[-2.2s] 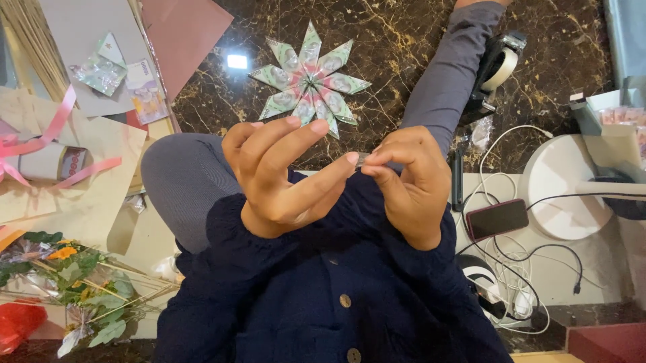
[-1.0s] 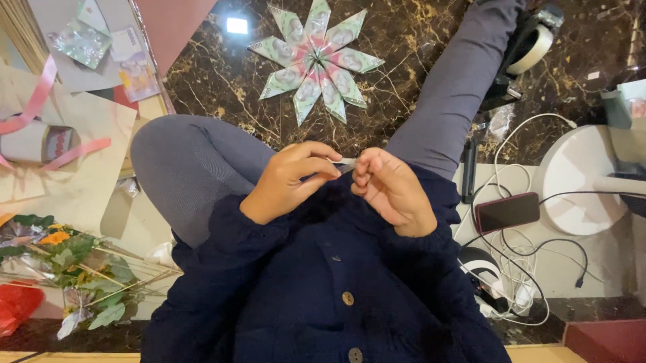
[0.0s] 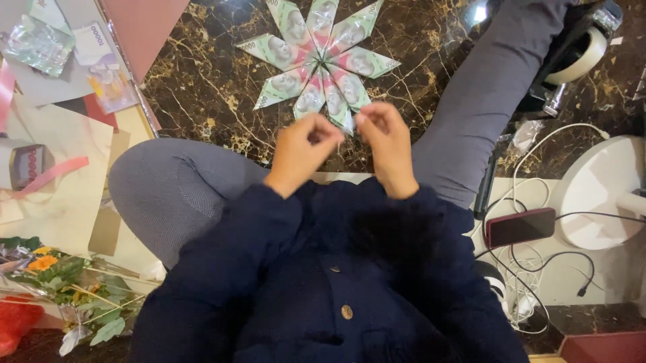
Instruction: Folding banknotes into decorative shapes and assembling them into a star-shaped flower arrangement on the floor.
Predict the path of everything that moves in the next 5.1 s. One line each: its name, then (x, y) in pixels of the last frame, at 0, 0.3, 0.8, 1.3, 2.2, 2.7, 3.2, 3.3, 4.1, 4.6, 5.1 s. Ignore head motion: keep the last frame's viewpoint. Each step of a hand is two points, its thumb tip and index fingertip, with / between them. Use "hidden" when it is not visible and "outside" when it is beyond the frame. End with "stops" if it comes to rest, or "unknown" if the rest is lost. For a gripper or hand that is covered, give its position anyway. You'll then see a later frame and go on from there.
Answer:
piece of clear tape: (348, 126) (331, 88) (325, 102) (327, 102) (327, 92) (326, 76) (325, 76) (324, 76) (322, 76) (320, 70) hidden
left hand: (338, 138)/(331, 134) (324, 105)/(321, 99) (314, 115)/(317, 98) (307, 114)/(315, 93) (324, 107)/(319, 81) (318, 82)/(315, 81) (316, 80)/(313, 80) (316, 78)/(312, 80) (318, 83)/(306, 77) (296, 70)/(300, 59) (309, 110)/(304, 59)
right hand: (357, 118)/(361, 111) (346, 89)/(354, 74) (336, 127)/(323, 96) (329, 119)/(326, 88) (332, 95)/(341, 76) (338, 74)/(342, 66) (334, 75)/(339, 67) (333, 74)/(337, 68) (334, 78)/(342, 68) (348, 71)/(346, 56) (327, 92)/(323, 62)

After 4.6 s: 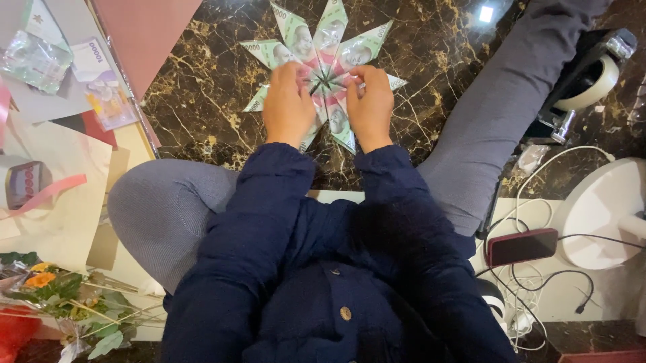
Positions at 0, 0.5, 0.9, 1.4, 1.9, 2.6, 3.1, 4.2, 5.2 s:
folded green banknotes in plastic: (36, 56) (36, 56) (36, 56) (36, 56) hidden hidden outside outside (22, 155)
white ribbon scrap: hidden hidden hidden (122, 293) (122, 293) (122, 293) (122, 293) (122, 293) (140, 273)
left hand: (300, 85)/(305, 74) (311, 122)/(308, 71) (311, 120)/(306, 73) (314, 142)/(309, 99) (212, 208)/(169, 174) (214, 164)/(165, 132) outside outside (177, 244)/(154, 240)
right hand: (354, 87)/(352, 72) (331, 107)/(328, 77) (329, 105)/(325, 74) (336, 96)/(339, 74) (439, 144)/(449, 127) (447, 113)/(450, 105) (440, 115)/(445, 108) (436, 118)/(439, 113) (443, 113)/(444, 104)

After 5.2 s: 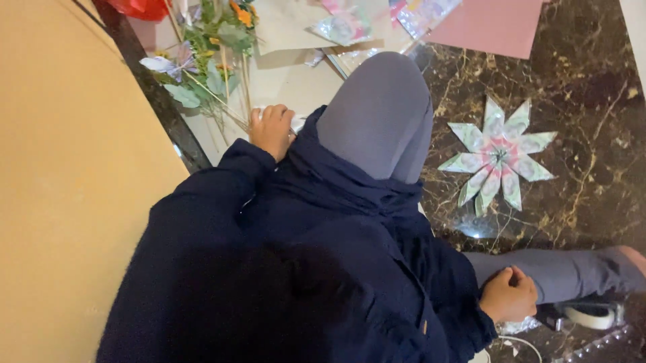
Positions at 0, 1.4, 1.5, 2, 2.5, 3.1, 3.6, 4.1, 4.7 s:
cream paper sheet: (293, 22) (335, 3) (298, 33) stops
white ribbon scrap: (279, 117) (307, 11) hidden hidden hidden hidden hidden hidden hidden
left hand: (291, 133)/(291, 113) (506, 276)/(514, 282) (326, 104)/(316, 102) (360, 56)/(363, 36) (411, 144)/(419, 115) (407, 193)/(420, 177) stops
right hand: (510, 273)/(514, 270) (515, 303)/(517, 302) (505, 285)/(507, 284) (499, 293)/(507, 291) (541, 356)/(551, 356) outside outside/(570, 361) (573, 352)/(574, 350) (563, 355)/outside

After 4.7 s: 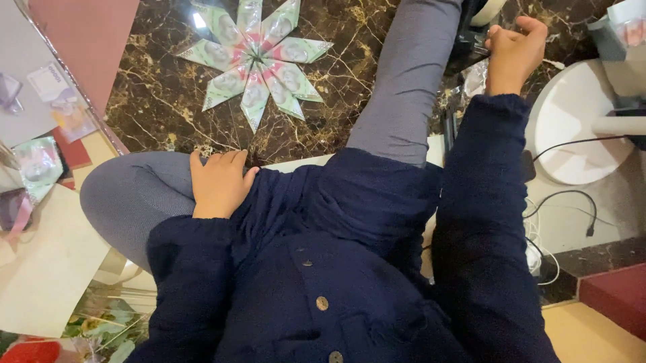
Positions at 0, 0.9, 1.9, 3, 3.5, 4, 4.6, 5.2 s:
piece of clear tape: (487, 36) (478, 58) (254, 127) (252, 96) (248, 84) stops
left hand: (254, 166)/(241, 149) (256, 167)/(244, 150) (254, 131)/(253, 125) (243, 100)/(242, 98) (234, 82)/(233, 83) (235, 87)/(233, 87) (236, 87)/(233, 87) (234, 85)/(217, 81)
right hand: (499, 30)/(518, 20) (481, 60)/(492, 53) (269, 133)/(262, 116) (263, 102)/(261, 97) (263, 89)/(267, 79) (261, 93)/(264, 81) stops

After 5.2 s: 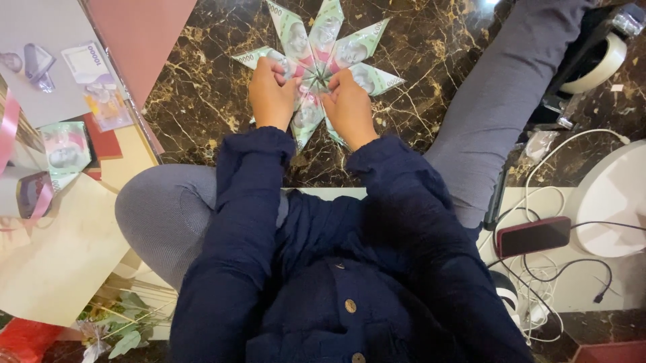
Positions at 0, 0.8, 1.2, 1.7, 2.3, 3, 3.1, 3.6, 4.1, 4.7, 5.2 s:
piece of clear tape: hidden hidden hidden hidden hidden hidden hidden hidden (581, 81) (565, 96) (510, 108)
left hand: (296, 81)/(281, 75) (313, 93)/(315, 66) (304, 87)/(297, 61) (277, 83)/(245, 63) (329, 139)/(330, 115) (313, 137)/(325, 117) (319, 130)/(328, 108) (342, 110)/(330, 71) (338, 109)/(320, 70) (273, 119)/(240, 77) (261, 105)/(257, 80)
right hand: (325, 99)/(333, 88) (335, 93)/(327, 68) (348, 87)/(347, 59) (367, 82)/(382, 62) (369, 101)/(384, 76) (348, 115)/(341, 90) (354, 111)/(350, 84) (602, 99)/(613, 84) (590, 89)/(609, 80) (564, 98)/(578, 95) (526, 109)/(531, 92)

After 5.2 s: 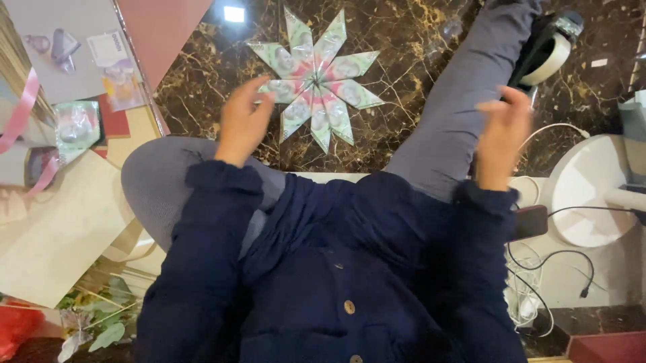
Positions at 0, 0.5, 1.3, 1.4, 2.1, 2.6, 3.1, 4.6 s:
piece of clear tape: (481, 107) (321, 109) (317, 102) (317, 104) (323, 106) (316, 101) stops
left hand: (270, 98)/(267, 78) (319, 109)/(317, 100) (308, 99)/(315, 100) (306, 97)/(314, 98) (309, 109)/(316, 99) (307, 118)/(308, 101) (309, 127)/(308, 102) (318, 130)/(312, 99)
right hand: (494, 107)/(497, 92) (332, 111)/(328, 93) (337, 105)/(325, 102) (332, 108)/(328, 106) (332, 104)/(334, 102) (328, 100)/(336, 92) stops

